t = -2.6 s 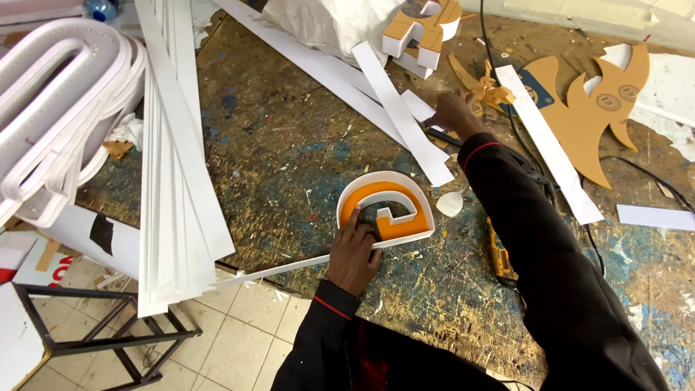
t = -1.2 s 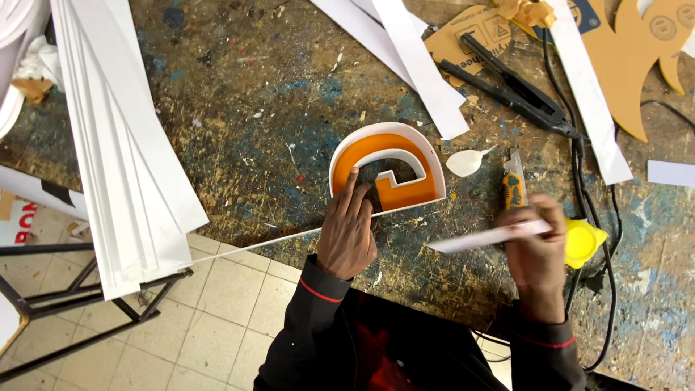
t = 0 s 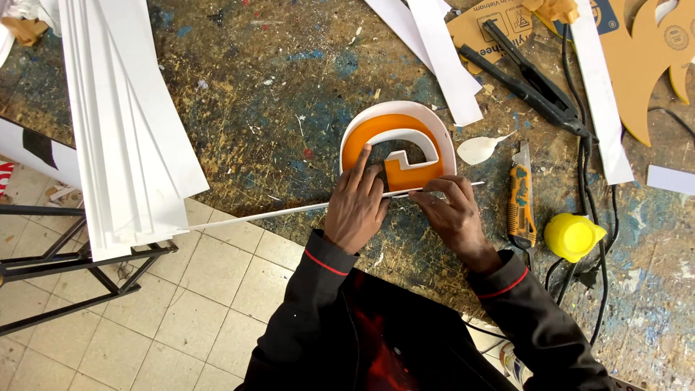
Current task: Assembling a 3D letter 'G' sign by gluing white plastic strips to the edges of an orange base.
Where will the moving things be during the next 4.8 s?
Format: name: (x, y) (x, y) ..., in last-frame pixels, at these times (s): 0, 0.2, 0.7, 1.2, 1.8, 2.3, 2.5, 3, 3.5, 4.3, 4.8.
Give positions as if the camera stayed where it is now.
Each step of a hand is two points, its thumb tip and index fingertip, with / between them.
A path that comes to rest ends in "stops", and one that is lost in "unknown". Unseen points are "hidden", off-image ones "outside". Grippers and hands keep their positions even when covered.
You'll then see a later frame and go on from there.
left hand: (391, 198)/(378, 184) (392, 198)/(378, 185) (386, 197)/(378, 185) (385, 195)/(378, 184) (388, 198)/(377, 186) (389, 197)/(377, 184) (391, 203)/(380, 186) (459, 263)/(457, 253) (424, 201)/(423, 199) (404, 183)/(406, 176) (403, 185)/(408, 180)
right hand: (415, 195)/(414, 195) (413, 194)/(414, 195) (419, 193)/(428, 183) (415, 192)/(428, 184) (414, 191)/(423, 183) (414, 193)/(423, 185) (413, 194)/(423, 186) (414, 195)/(424, 186) (414, 198)/(427, 187) (416, 202)/(425, 193) (415, 201)/(425, 192)

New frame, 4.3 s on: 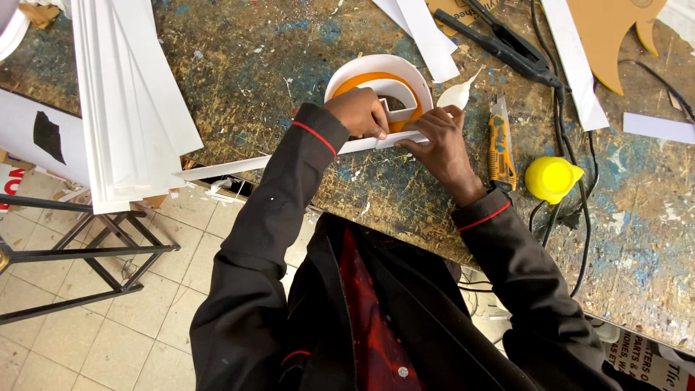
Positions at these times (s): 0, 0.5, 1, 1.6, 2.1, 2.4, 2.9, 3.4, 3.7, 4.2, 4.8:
short white plastic strip: (410, 138) (409, 138) (413, 133) (415, 132) (415, 133) (424, 134) stops
orange utility knife: (501, 147) (501, 147) (501, 147) (501, 147) (501, 147) (501, 147) (496, 139) (408, 218) (393, 198) (391, 187) (391, 179)
left hand: (387, 136)/(388, 130) (386, 136)/(390, 132) (394, 140)/(391, 135) (395, 137)/(389, 136) (396, 128)/(393, 117) (393, 125)/(391, 115) (392, 125)/(392, 115) (393, 127)/(393, 116) (392, 130)/(395, 119) stops
right hand: (395, 143)/(404, 133) (394, 140)/(402, 132) (393, 139)/(405, 131) (393, 137)/(407, 129) (395, 134)/(409, 125) (459, 132)/(471, 123) (478, 155)/(504, 137) (401, 181)/(383, 192) (388, 170)/(372, 176) (386, 163)/(375, 167) (385, 154)/(378, 157)

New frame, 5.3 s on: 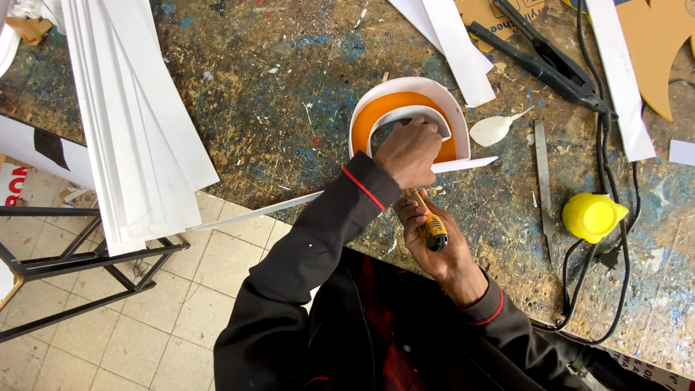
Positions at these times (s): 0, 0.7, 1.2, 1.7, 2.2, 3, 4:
orange utility knife: (429, 222) (431, 225) (427, 233) (427, 223) (426, 224) (424, 233) (436, 236)
right hand: (420, 191)/(415, 198) (422, 193)/(415, 201) (420, 203)/(408, 210) (419, 196)/(411, 203) (421, 195)/(411, 203) (419, 203)/(406, 213) (428, 200)/(414, 208)

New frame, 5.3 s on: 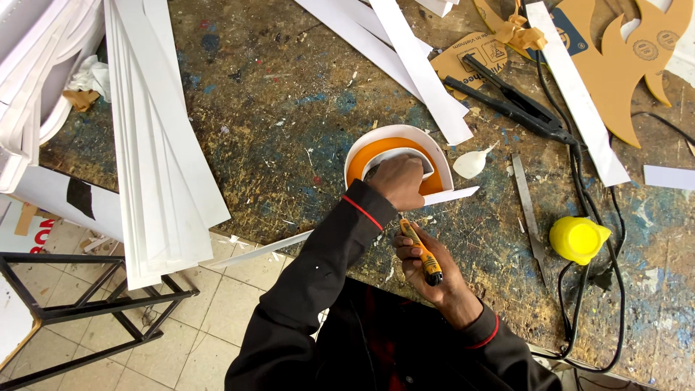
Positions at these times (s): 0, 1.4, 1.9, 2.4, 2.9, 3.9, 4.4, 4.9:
short white plastic strip: (445, 195) (446, 196) (446, 196) (441, 197) (475, 205) stops
orange utility knife: (421, 253) (422, 256) (425, 258) (445, 260) (428, 220) (415, 214) stops
left hand: (414, 192)/(418, 180) (416, 191)/(416, 178) (414, 192)/(415, 179) (407, 186)/(405, 189) (386, 206)/(383, 202) (390, 201)/(386, 201) stops
right hand: (411, 227)/(401, 232) (414, 227)/(401, 234) (414, 225)/(400, 232) (443, 231)/(433, 231) (420, 230)/(419, 202) (408, 219)/(411, 212) stops

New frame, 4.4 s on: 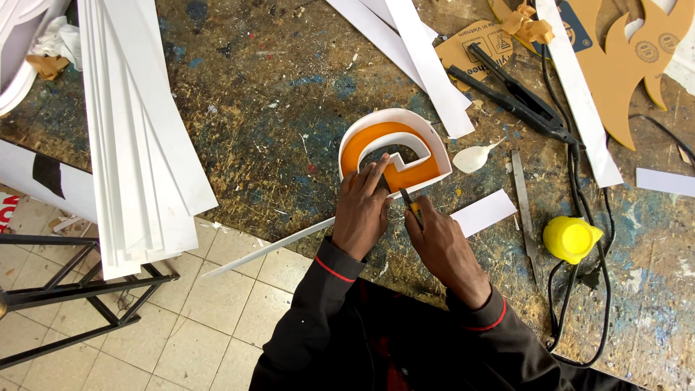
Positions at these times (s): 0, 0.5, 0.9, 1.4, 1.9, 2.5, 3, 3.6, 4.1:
orange utility knife: (415, 211) (411, 208) (409, 208) (412, 210) (433, 250) (429, 241) (427, 240) (426, 245) (429, 249)
right hand: (406, 214)/(411, 205) (405, 216)/(409, 206) (406, 216)/(410, 206) (406, 219)/(411, 210) (418, 210)/(409, 216) (412, 201)/(411, 211) stops

